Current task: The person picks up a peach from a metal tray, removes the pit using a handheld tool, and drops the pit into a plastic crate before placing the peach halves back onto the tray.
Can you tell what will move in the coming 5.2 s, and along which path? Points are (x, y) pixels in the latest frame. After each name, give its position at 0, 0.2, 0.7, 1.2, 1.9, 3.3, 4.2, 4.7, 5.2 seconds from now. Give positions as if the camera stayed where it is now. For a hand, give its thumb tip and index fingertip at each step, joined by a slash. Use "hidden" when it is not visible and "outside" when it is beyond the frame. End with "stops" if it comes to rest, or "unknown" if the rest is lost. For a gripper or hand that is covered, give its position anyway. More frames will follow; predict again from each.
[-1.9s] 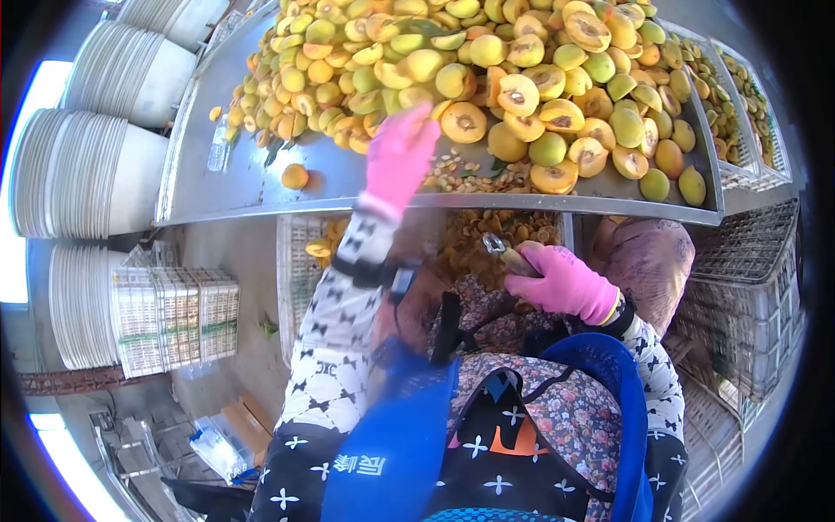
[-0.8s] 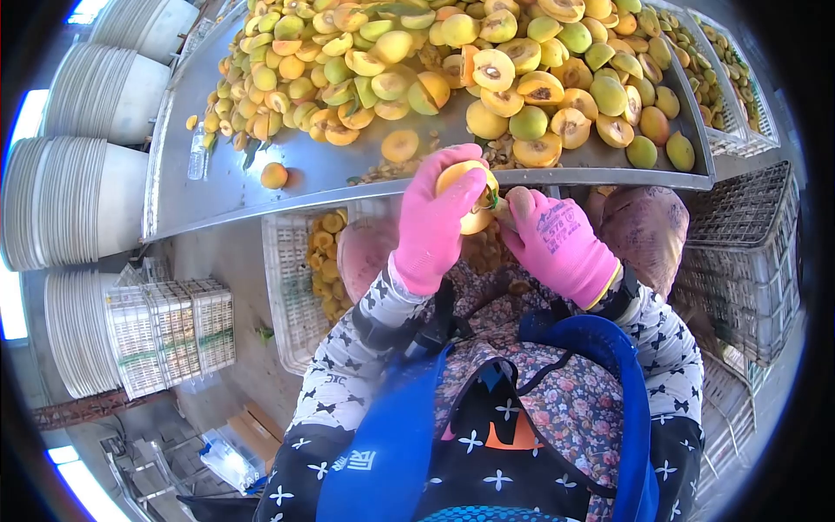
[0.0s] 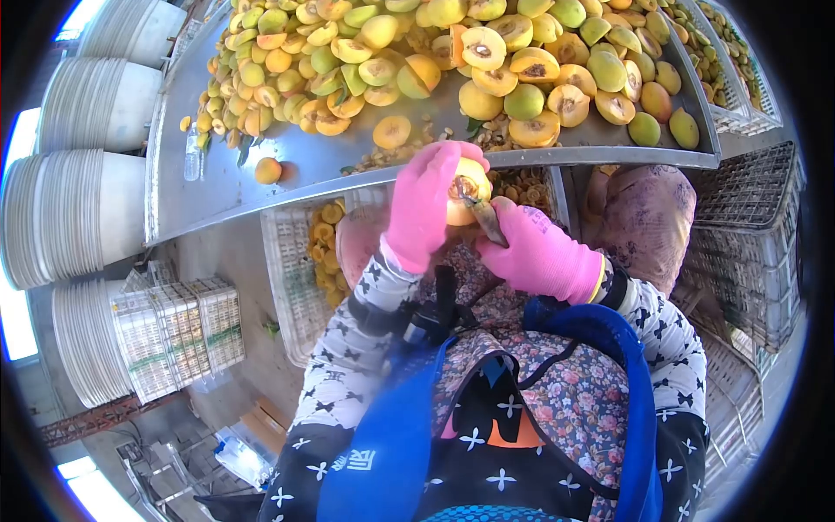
metal pitting tool with wooden handle: (483, 215) (478, 208) (484, 219) (469, 212) (474, 218) (480, 223) (473, 227) (471, 251) (528, 170)
large yellow peach half: (466, 191) (464, 177) (476, 190) (449, 178) (457, 183) (467, 186) (466, 185) (385, 203) hidden
left hand: (447, 149)/(471, 151) (438, 152)/(451, 143) (463, 157)/(472, 152) (421, 162)/(430, 134) (414, 154)/(445, 143) (431, 146)/(468, 143) (431, 138)/(469, 149) (376, 174)/(396, 174) (398, 128)/(375, 119)
right hand: (477, 240)/(489, 224) (469, 248)/(477, 245) (482, 248)/(486, 242) (463, 253)/(465, 251) (470, 266)/(474, 263) (471, 244)/(479, 224) (468, 266)/(472, 257) (465, 288)/(466, 278) (516, 194)/(525, 191)

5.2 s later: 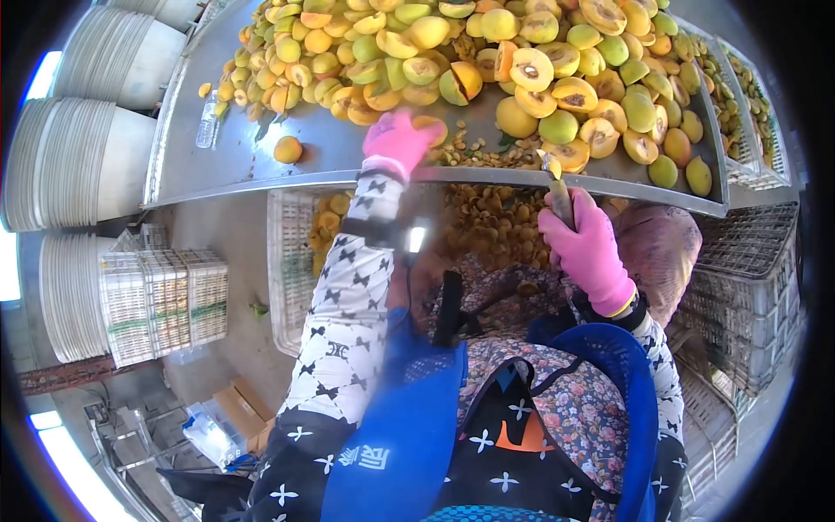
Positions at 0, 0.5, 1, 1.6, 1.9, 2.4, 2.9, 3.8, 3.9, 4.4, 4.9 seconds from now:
metal pitting tool with wooden handle: (558, 193) (559, 210) (517, 225) (508, 275) (516, 255) (542, 223) (528, 204) (524, 217) (516, 216) (516, 225) (512, 233)
small orange peach half: (429, 130) (456, 168) (503, 210) (409, 224) hidden hidden hidden hidden hidden hidden hidden
yellow-orange peach half: (457, 85) (457, 85) (457, 85) (457, 85) (457, 85) (433, 95) (498, 185) (504, 183) (505, 181) (509, 198) (510, 196)
left hand: (432, 130)/(410, 117) (437, 146)/(461, 134) (495, 179)/(500, 151) (406, 195)/(417, 175) (432, 89)/(423, 63) (429, 80)/(441, 75) (456, 150)/(500, 145) (481, 131)/(515, 144) (480, 139)/(506, 142) (497, 144)/(521, 171) (488, 147)/(513, 175)
right hand: (544, 213)/(551, 212) (547, 230)/(558, 204) (512, 249)/(523, 223) (510, 303)/(519, 293) (517, 281)/(528, 265) (539, 247)/(548, 226) (525, 227)/(536, 199) (512, 246)/(525, 231) (505, 253)/(510, 241) (510, 263)/(512, 259) (505, 263)/(510, 258)

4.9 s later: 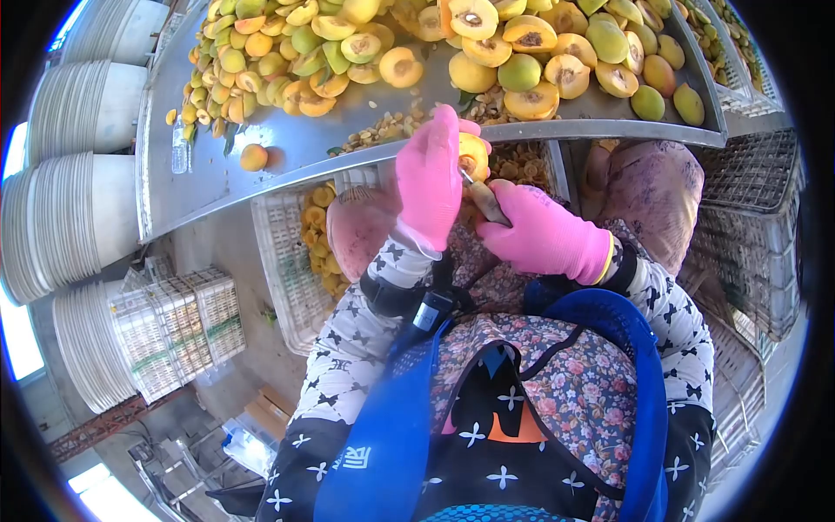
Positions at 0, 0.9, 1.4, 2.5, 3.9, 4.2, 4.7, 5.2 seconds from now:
metal pitting tool with wooden handle: (483, 198) (486, 193) (482, 207) (497, 226) (475, 185) (470, 198) (482, 208) (501, 214)
yellow peach half with reddish pit: (401, 67) (401, 67) (401, 67) (401, 67) (454, 156) (450, 167) (466, 168) (351, 226)
left hand: (434, 111)/(472, 135) (433, 107)/(480, 127) (431, 119)/(480, 148) (406, 61)/(388, 45) (424, 109)/(451, 109) (435, 99)/(475, 139) (461, 113)/(488, 139) (343, 192)/(360, 186)
right hand: (479, 233)/(486, 226) (485, 232)/(491, 232) (483, 248)/(483, 247) (507, 255)/(518, 237) (473, 219)/(484, 191) (465, 230)/(476, 220) (487, 255)/(485, 257) (506, 239)/(522, 229)

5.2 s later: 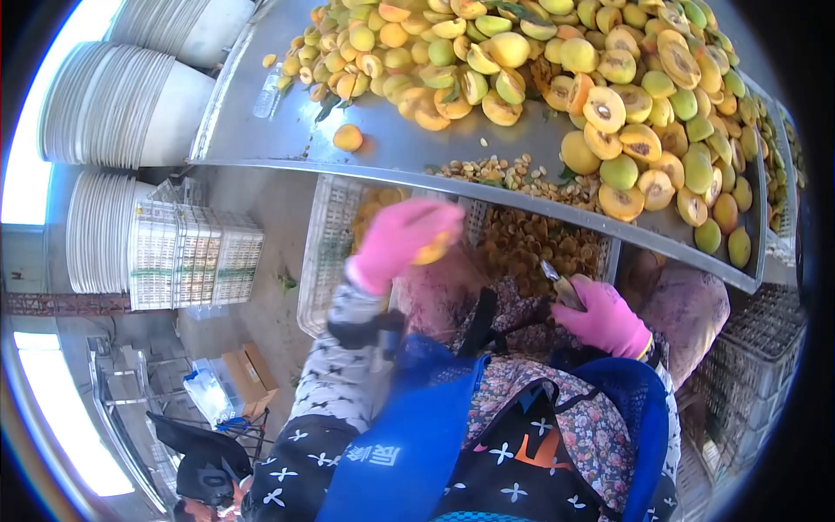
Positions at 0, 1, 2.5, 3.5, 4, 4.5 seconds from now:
metal pitting tool with wooden handle: (562, 287) (552, 247) (561, 266) (559, 271) (598, 237) (570, 256)
orange peach half: (432, 114) (540, 223) (566, 238) hidden hidden hidden
small yellow peach half: hidden (420, 104) (420, 104) (414, 104) (558, 245) (549, 244)
left hand: (445, 215)/(457, 215) (527, 194)/(543, 163) (566, 180)/(574, 217) (414, 111)/(401, 92) (552, 217)/(556, 176) (552, 206)/(558, 173)
right hand: (558, 310)/(573, 306) (537, 268)/(556, 243) (549, 299)/(546, 298) (553, 295)/(569, 285) (573, 248)/(566, 238) (558, 274)/(581, 266)

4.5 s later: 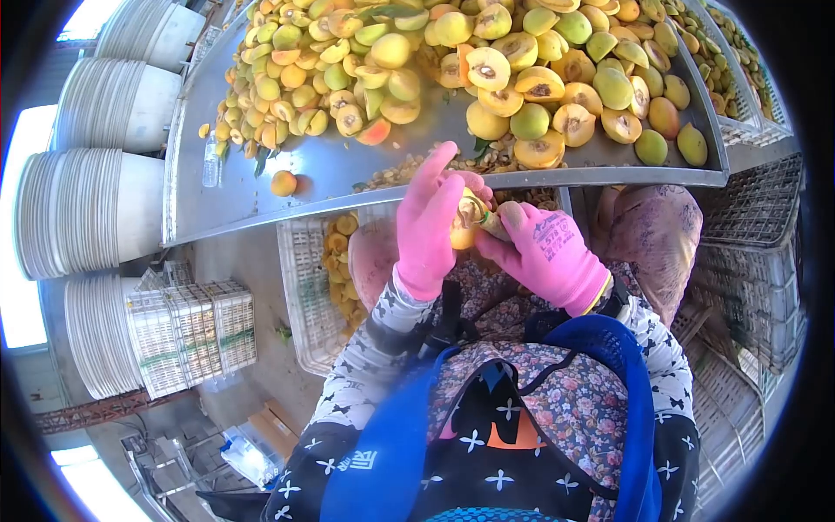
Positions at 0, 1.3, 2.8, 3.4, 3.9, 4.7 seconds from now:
metal pitting tool with wooden handle: (493, 223) (490, 261) (490, 215) (493, 238) (493, 250) (512, 207)
small yellow peach half: (466, 219) (473, 238) hidden hidden hidden hidden
blushed yellow peach half: (373, 132) (373, 132) (459, 207) (485, 208) (473, 215) hidden
yellow peach half: hidden hidden (377, 121) (377, 121) (377, 121) (349, 116)
left hand: (449, 183)/(452, 149) (491, 195)/(494, 176) (454, 183)/(462, 160) (473, 158)/(499, 182) (460, 159)/(493, 190) (384, 119)/(365, 117)
right hand: (487, 244)/(508, 228) (485, 300)/(491, 295) (485, 234)/(499, 210) (483, 256)/(493, 248) (490, 291)/(494, 289) (516, 233)/(519, 213)

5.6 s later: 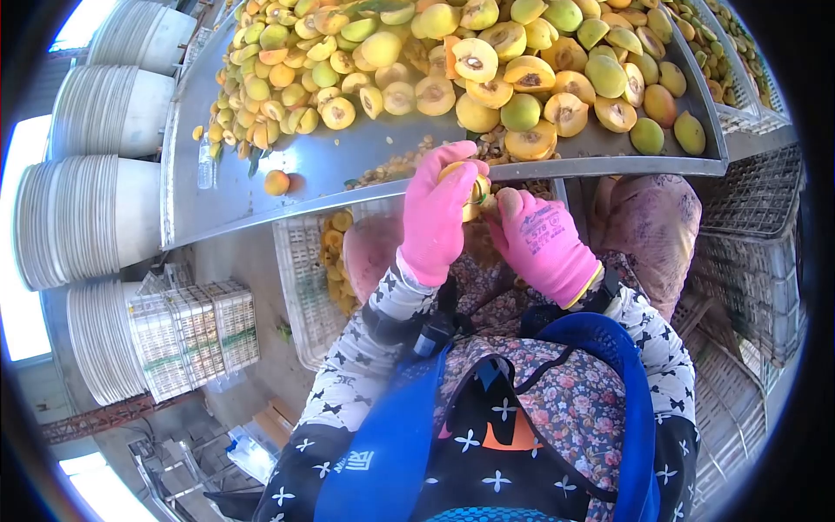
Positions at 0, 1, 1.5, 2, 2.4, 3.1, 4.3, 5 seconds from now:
metal pitting tool with wooden handle: (488, 204) (485, 226) (483, 252) (494, 252) (475, 216) (482, 227) (475, 250) (507, 213)
yellow peach half: (467, 189) (470, 202) (436, 213) hidden hidden hidden hidden hidden
yellow peach half: (338, 114) (338, 114) (338, 114) (337, 111) (359, 181) (459, 224) (457, 222) hidden
left hand: (466, 175)/(470, 149) (444, 142)/(481, 175) (419, 155)/(457, 187) (345, 111)/(326, 118) (353, 169)/(355, 149) (454, 205)/(467, 189) (457, 172)/(483, 206) (355, 102)/(347, 100)
right hand: (493, 225)/(505, 206) (483, 257)/(485, 259) (486, 290)/(484, 290) (496, 273)/(514, 259) (473, 245)/(474, 211) (485, 245)/(495, 221) (468, 282)/(476, 287) (510, 232)/(517, 215)

